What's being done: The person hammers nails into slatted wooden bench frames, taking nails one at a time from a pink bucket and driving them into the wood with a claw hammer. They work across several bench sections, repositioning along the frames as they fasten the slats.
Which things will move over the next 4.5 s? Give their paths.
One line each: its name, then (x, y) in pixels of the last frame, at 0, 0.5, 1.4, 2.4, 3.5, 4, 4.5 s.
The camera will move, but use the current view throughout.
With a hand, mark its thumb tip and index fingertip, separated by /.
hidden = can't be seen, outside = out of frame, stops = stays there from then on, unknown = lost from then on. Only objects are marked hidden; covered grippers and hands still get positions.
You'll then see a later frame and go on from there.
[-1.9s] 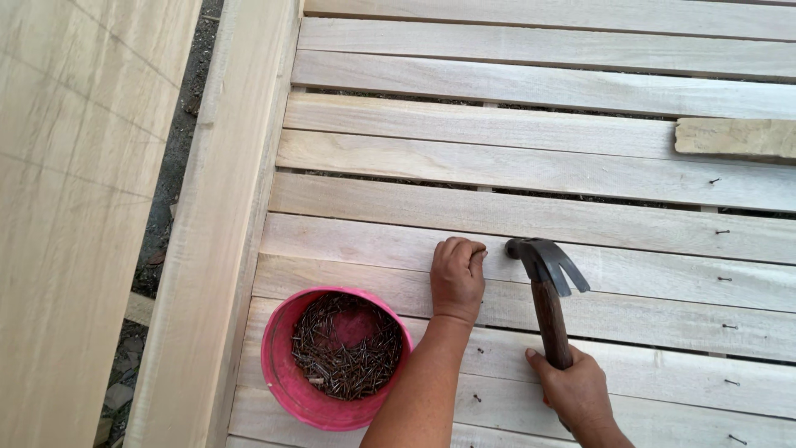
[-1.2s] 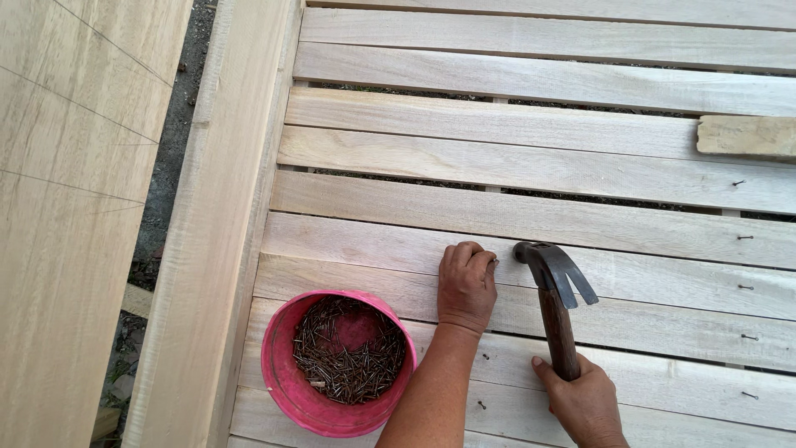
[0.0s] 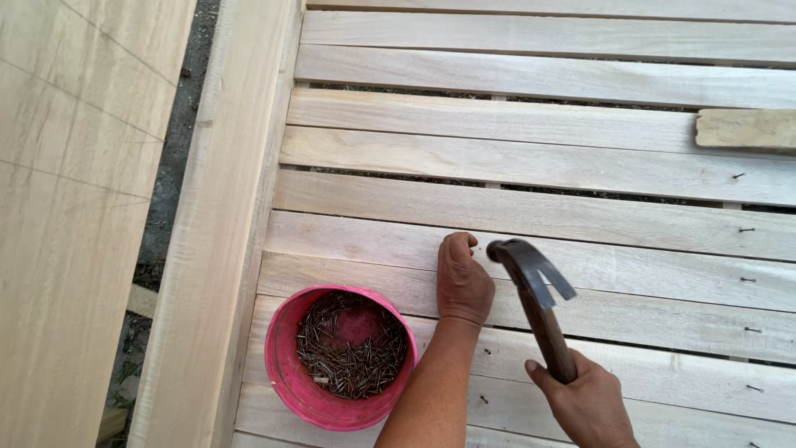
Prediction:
claw hammer with wooden handle: (536, 302) (562, 296) (561, 270) (552, 257) stops
left hand: (468, 261)/(471, 242) (470, 259)/(474, 242) (484, 246)/(475, 222) (384, 271)/(387, 258) (374, 262)/(377, 254) (371, 258)/(370, 253) (379, 265)/(379, 255)
right hand: (529, 363)/(547, 385) (541, 357)/(558, 383) (544, 326)/(559, 346) (539, 319)/(550, 336) stops

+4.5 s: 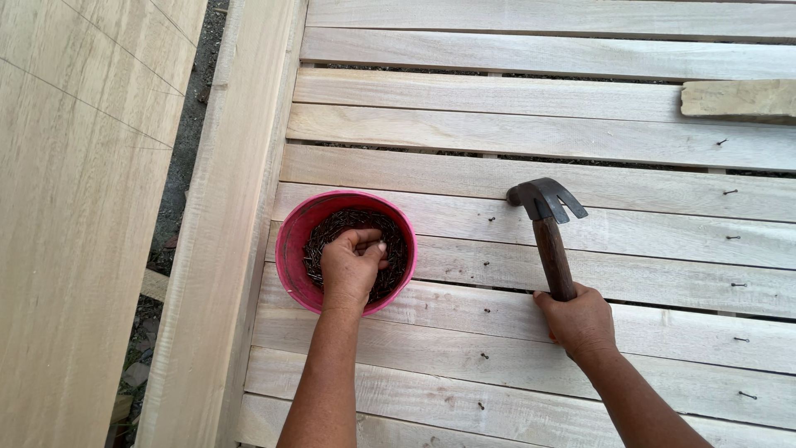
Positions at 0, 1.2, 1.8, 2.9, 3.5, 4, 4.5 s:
claw hammer with wooden handle: (547, 235) (542, 247) (539, 251) (525, 236) (533, 227) (545, 223) (533, 219)
small steel nail: (379, 244) (480, 177) (489, 184) (489, 185) (492, 179) stops
left hand: (382, 243)/(381, 234) (476, 186)/(475, 187) (480, 195)/(479, 195) (483, 198)/(483, 198) (464, 202)/(467, 202) (467, 200)/(469, 201) (471, 198)/(473, 193)
right hand: (536, 295)/(547, 311) (533, 303)/(542, 317) (529, 308)/(540, 322) (524, 293)/(539, 305) (522, 285)/(534, 301) (520, 276)/(533, 296) (524, 279)/(536, 294)

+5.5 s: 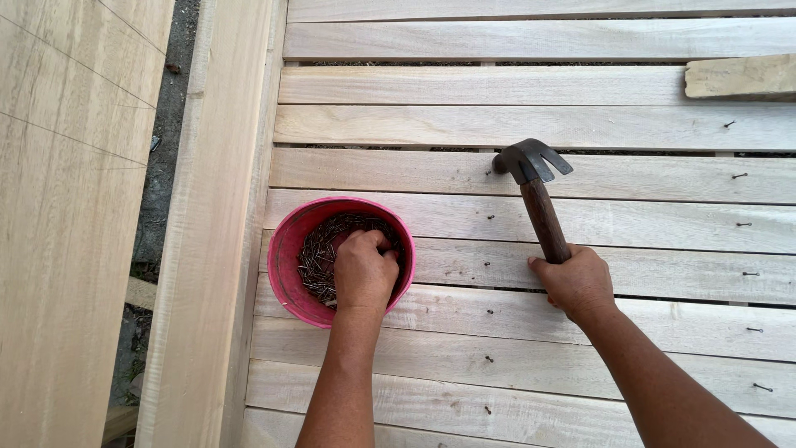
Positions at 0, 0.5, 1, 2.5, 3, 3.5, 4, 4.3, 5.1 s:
claw hammer with wooden handle: (536, 199) (539, 198) (539, 197) (533, 211) (530, 231) (535, 207) (533, 209) (533, 213) (530, 228)
small steel nail: hidden hidden hidden (418, 162) (455, 161) (471, 148) (483, 136) stops
left hand: (392, 253)/(387, 247) (381, 226)/(382, 230) (388, 272)/(375, 234) (420, 169)/(429, 155) (451, 170)/(456, 165) (463, 160)/(464, 157) (476, 151)/(474, 152) (479, 154)/(476, 154) (479, 160)/(476, 162)
right hand: (531, 263)/(544, 273) (532, 263)/(547, 275) (532, 264)/(547, 276) (526, 274)/(540, 280) (523, 288)/(537, 306) (525, 265)/(534, 281) (521, 267)/(532, 285) (520, 270)/(533, 290) (520, 280)/(531, 300)

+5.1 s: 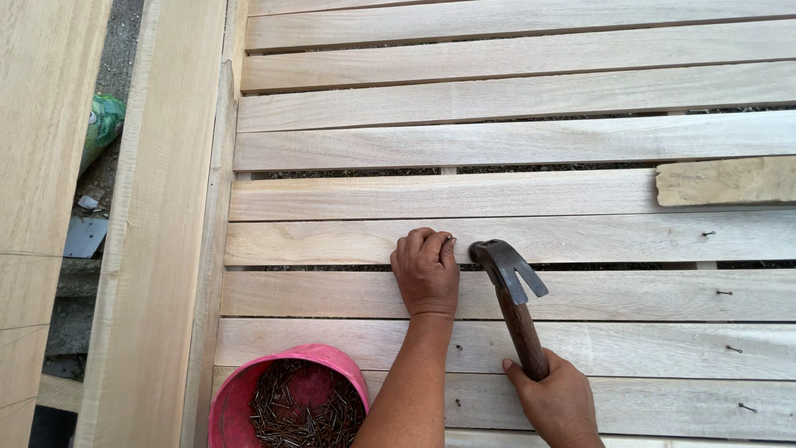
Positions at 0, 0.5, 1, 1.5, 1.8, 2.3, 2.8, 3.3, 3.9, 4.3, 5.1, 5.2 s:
claw hammer with wooden handle: (512, 302) (516, 304) (503, 285) (507, 275) (515, 273) (521, 283) (499, 274) (507, 269) (506, 254) (495, 245) (417, 347) (404, 359)
pink bucket of nails: (290, 408) (290, 408) (290, 408) (290, 408) (290, 408) (290, 408) (290, 408) (290, 408) (290, 408) (290, 408) (322, 443) outside
left hand: (453, 238)/(450, 239) (453, 238)/(452, 240) (453, 240)/(452, 242) (430, 250)/(430, 229) (431, 251)/(431, 232) (434, 253)/(435, 232) (436, 251)/(438, 233) (436, 247)/(438, 231) (442, 234)/(430, 199) (350, 334)/(350, 312) (391, 434)/(359, 387) outside/(356, 408)
right hand: (505, 362)/(518, 382) (510, 364)/(525, 384) (499, 348)/(518, 365) (501, 343)/(518, 359) (502, 335)/(523, 353) (495, 346)/(513, 371) (500, 341)/(517, 358) (498, 331)/(515, 349) (499, 316)/(516, 328) (492, 315)/(513, 322) (417, 411)/(443, 422) (416, 428)/(442, 434)

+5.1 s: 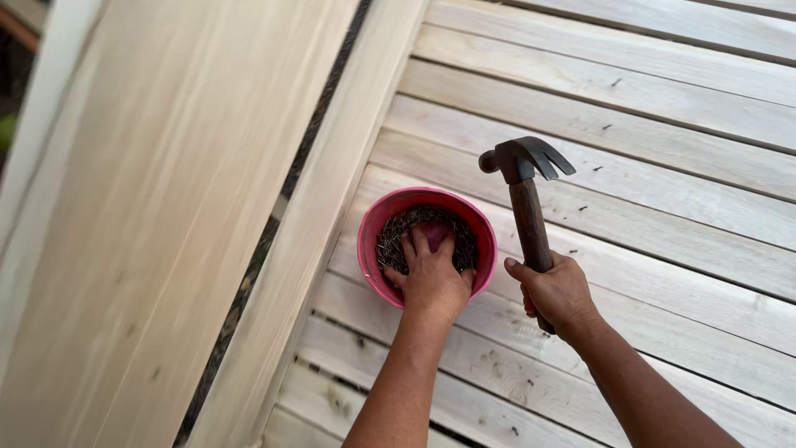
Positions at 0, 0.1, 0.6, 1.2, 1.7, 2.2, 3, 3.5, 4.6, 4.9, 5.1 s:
claw hammer with wooden handle: (526, 209) (507, 219) (464, 223) (435, 207) (442, 203) (453, 190) (398, 190) (387, 195) (403, 178) (396, 152) (384, 221)
pink bucket of nails: (427, 248) (418, 269) (412, 306) (407, 311) (418, 301) (428, 290) (388, 300) (378, 330) (378, 330) (414, 279) (408, 295)
small steel nail: hidden hidden hidden hidden hidden hidden hidden (372, 284) (356, 308) (373, 261) (354, 293)
left hand: (473, 276)/(453, 235) (466, 292)/(445, 251) (460, 319)/(444, 280) (452, 322)/(437, 276) (452, 306)/(447, 270) (469, 302)/(456, 260) (423, 281)/(423, 276) (373, 289)/(373, 284) (354, 303)/(359, 303) (367, 249)/(371, 250) (341, 297)/(345, 292)
right hand: (504, 262)/(524, 279) (497, 278)/(516, 292) (490, 270)/(508, 266) (465, 241)/(479, 225) (477, 231)/(483, 218) (484, 222)/(492, 208) (447, 222)/(456, 211) (428, 224)/(449, 218) (447, 207)/(455, 197) (440, 193)/(453, 180) (437, 260)/(446, 252)

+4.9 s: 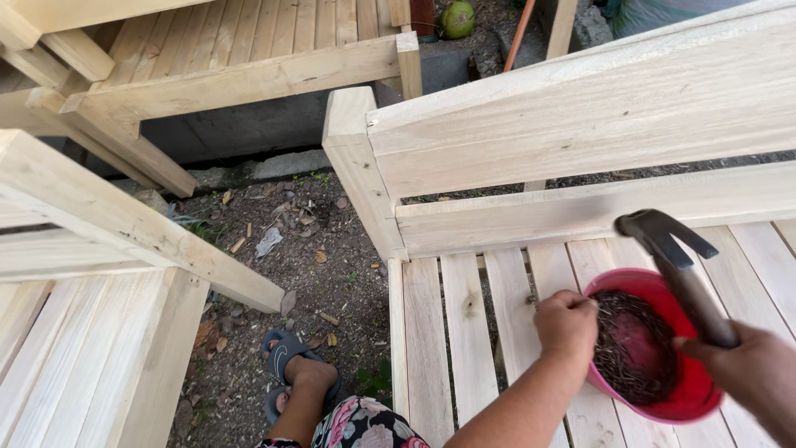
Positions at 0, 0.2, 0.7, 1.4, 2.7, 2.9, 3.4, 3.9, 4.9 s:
claw hammer with wooden handle: (682, 276) (605, 297) (569, 335) (540, 339) (503, 318) (503, 319) (505, 320) (509, 321) (485, 292)
pink bucket of nails: (652, 345) (646, 344) (625, 342) stops
small steel nail: (587, 302) (541, 300) (450, 296) (419, 289) (419, 270) (423, 268) (424, 271) (430, 270) (431, 269)
left hand: (596, 292)/(596, 296) (529, 290)/(534, 291) (440, 290)/(442, 288) (415, 287)/(420, 287) (430, 270)/(427, 269) stops
right hand: (672, 340)/(695, 348) (602, 368)/(615, 374) (587, 404)/(604, 389) (578, 389)/(587, 367) (507, 369)/(522, 365) (508, 371)/(523, 366) (510, 371)/(526, 366) (513, 369)/(532, 364) (493, 338)/(519, 339)

